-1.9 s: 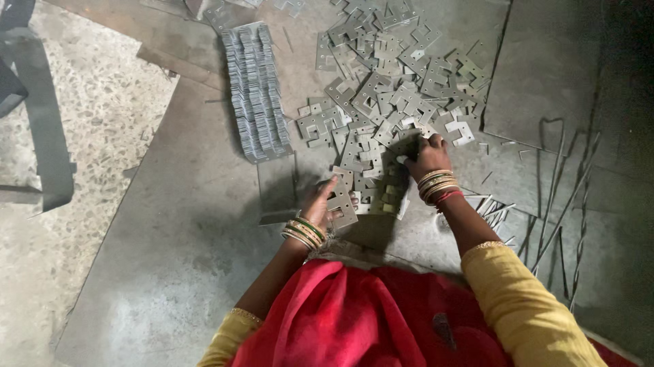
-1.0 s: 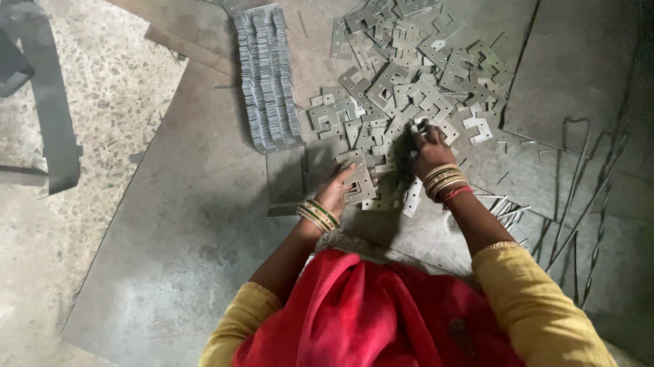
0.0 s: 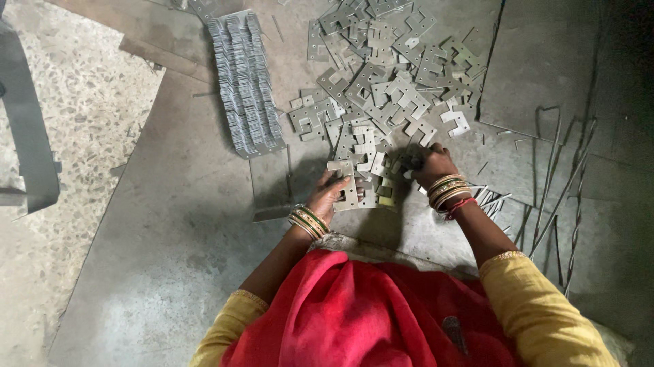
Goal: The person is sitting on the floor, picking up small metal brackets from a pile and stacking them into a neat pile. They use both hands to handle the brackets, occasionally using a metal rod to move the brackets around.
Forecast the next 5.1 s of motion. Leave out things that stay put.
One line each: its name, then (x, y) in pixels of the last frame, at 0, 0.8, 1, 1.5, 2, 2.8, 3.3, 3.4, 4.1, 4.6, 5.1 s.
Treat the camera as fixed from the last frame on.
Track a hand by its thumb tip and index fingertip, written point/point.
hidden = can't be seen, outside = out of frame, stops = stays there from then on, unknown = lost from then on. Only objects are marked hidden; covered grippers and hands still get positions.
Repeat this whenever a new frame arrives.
stack of E-shaped metal brackets: (343, 186) (343, 185) (342, 184) (340, 185) (343, 184) (316, 183) (315, 188) (316, 192) (324, 200) (327, 202) (336, 205)
left hand: (345, 182)/(344, 169) (346, 179)/(330, 171) (341, 179)/(339, 167) (322, 158)/(349, 165) (318, 159)/(345, 163) (291, 159)/(320, 159) (288, 165)/(319, 166) (288, 171)/(318, 167) (303, 175)/(322, 166) (311, 178)/(328, 174) (319, 177)/(346, 191)
right hand: (415, 175)/(414, 148) (402, 175)/(398, 152) (402, 179)/(400, 163) (390, 184)/(422, 157) (385, 171)/(384, 159) (396, 179)/(395, 172) (364, 103)/(359, 82) (385, 151)/(381, 131) (392, 214)/(371, 193) (397, 216)/(378, 203) (372, 192)/(366, 169)

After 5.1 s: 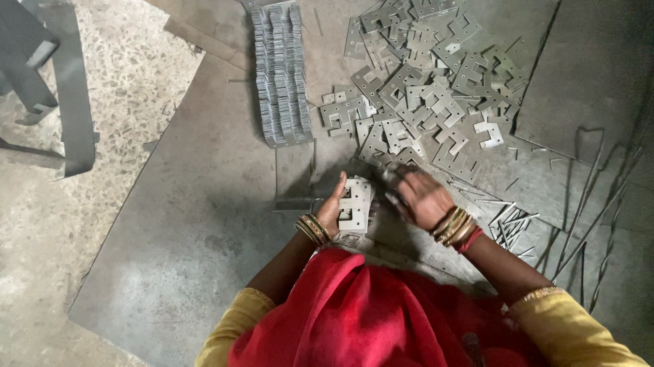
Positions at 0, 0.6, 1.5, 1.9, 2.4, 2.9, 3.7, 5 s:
stack of E-shaped metal brackets: (355, 205) (352, 202) (353, 197) (366, 196) (356, 193) stops
left hand: (340, 176)/(366, 192) (333, 173)/(361, 178) (327, 169)/(363, 172) (348, 168)/(367, 174) (349, 166)/(359, 175) (330, 153)/(357, 160) (333, 155)/(362, 167) (342, 172)/(349, 171)
right hand: (393, 194)/(389, 171) (388, 171)/(387, 138) (464, 124)/(465, 108) (432, 122)/(450, 117) (444, 116)/(451, 113) (404, 156)/(422, 145) (436, 160)/(417, 132) (446, 142)/(447, 124)

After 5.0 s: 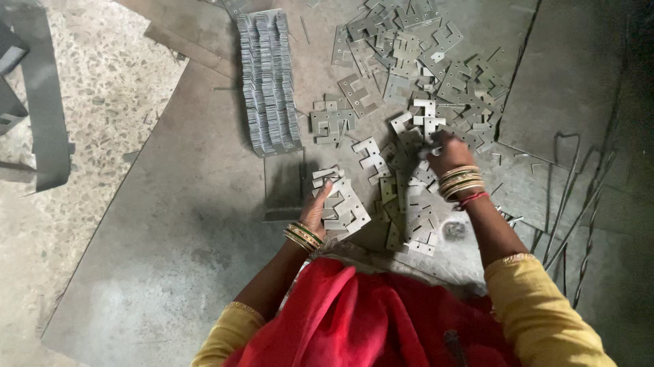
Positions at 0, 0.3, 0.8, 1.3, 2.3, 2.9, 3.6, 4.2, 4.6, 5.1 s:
left hand: (329, 185)/(335, 183) (337, 190)/(338, 185) (351, 192)/(351, 184) (341, 186)/(346, 182) (334, 186)/(334, 177) (333, 190)/(332, 179) (335, 192)/(339, 186) (337, 190)/(342, 187) (334, 190)/(342, 190) (333, 187)/(343, 183)
right hand: (430, 155)/(430, 137) (464, 146)/(465, 134) (423, 153)/(449, 128) (431, 155)/(438, 143) (392, 174)/(388, 155) (429, 129)/(447, 114) (422, 153)/(411, 127) (404, 174)/(406, 154) (421, 173)/(422, 157) (392, 203)/(370, 187)

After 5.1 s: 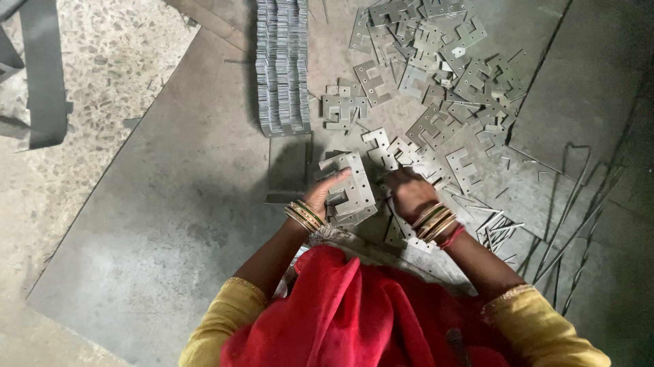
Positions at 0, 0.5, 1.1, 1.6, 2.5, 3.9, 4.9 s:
stack of E-shaped metal brackets: (349, 189) (345, 187) (351, 184) (347, 183) (346, 188) (343, 187) (331, 177)
left hand: (343, 172)/(352, 169) (337, 169)/(342, 165) (345, 169)/(352, 168) (341, 166)/(353, 168) (340, 173)/(348, 173) (334, 169)/(346, 170) (328, 166)/(335, 168)
right hand: (401, 195)/(380, 176) (411, 184)/(399, 183) (415, 191)/(430, 183) (413, 168)/(408, 152) (440, 168)/(444, 153) (404, 170)/(407, 151) (414, 209)/(407, 202)

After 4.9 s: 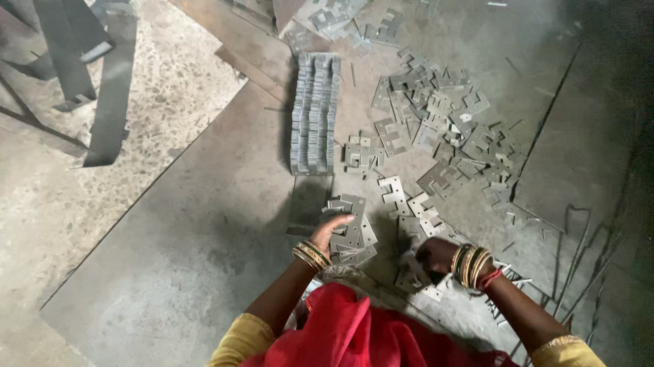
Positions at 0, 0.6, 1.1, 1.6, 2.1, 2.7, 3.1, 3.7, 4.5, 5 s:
stack of E-shaped metal brackets: (349, 228) (344, 235) (352, 248) (354, 251) (353, 255) (356, 256) (356, 257) (356, 254) (355, 256) (350, 254)
E-shaped metal bracket: hidden hidden hidden (423, 296) (423, 296) (423, 296) (423, 296) (423, 296) (427, 269) (355, 239)
left hand: (348, 219)/(353, 221) (341, 223)/(347, 223) (348, 237)/(353, 236) (352, 240)/(359, 239) (347, 239)/(357, 241) (351, 244)/(358, 246) (345, 235)/(358, 238) (347, 239)/(357, 239) (342, 235)/(350, 234) (335, 237)/(352, 241)
right hand: (426, 267)/(419, 261) (431, 180)/(425, 168) (422, 267)/(426, 264) (432, 282)/(397, 270) (429, 277)/(415, 268) (426, 244)/(427, 248) (426, 252)/(426, 242) (427, 272)/(428, 259) (437, 273)/(435, 264) (397, 275)/(383, 255)

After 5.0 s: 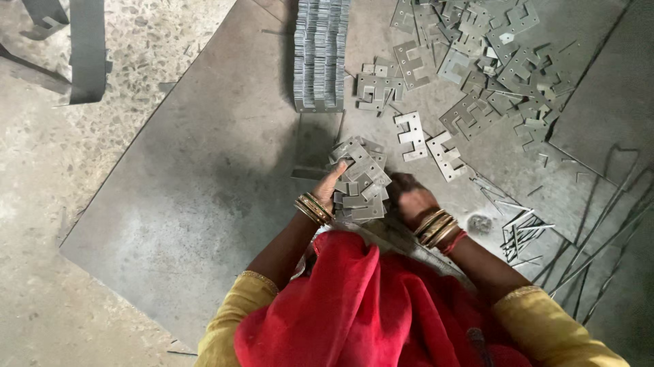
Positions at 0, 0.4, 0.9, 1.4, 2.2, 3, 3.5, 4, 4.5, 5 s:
stack of E-shaped metal brackets: (360, 180) (362, 181) (362, 179) (357, 176) (327, 158) (318, 122) (322, 122) (318, 125) (316, 117) (317, 123)
left hand: (344, 162)/(363, 167) (343, 162)/(358, 163) (350, 163)/(365, 169) (354, 165)/(367, 162) (330, 174)/(330, 142) (317, 137)/(274, 80) (293, 111)/(274, 87) (264, 106)/(272, 86) (267, 114)/(271, 95) (271, 111)/(280, 96)
right hand: (410, 202)/(395, 181) (428, 187)/(423, 179) (427, 163)/(423, 145) (389, 173)/(376, 152) (336, 177)/(346, 130) (326, 144)/(365, 100) (327, 148)/(355, 102) (326, 153)/(357, 103) (336, 150)/(344, 112) (327, 151)/(351, 109)

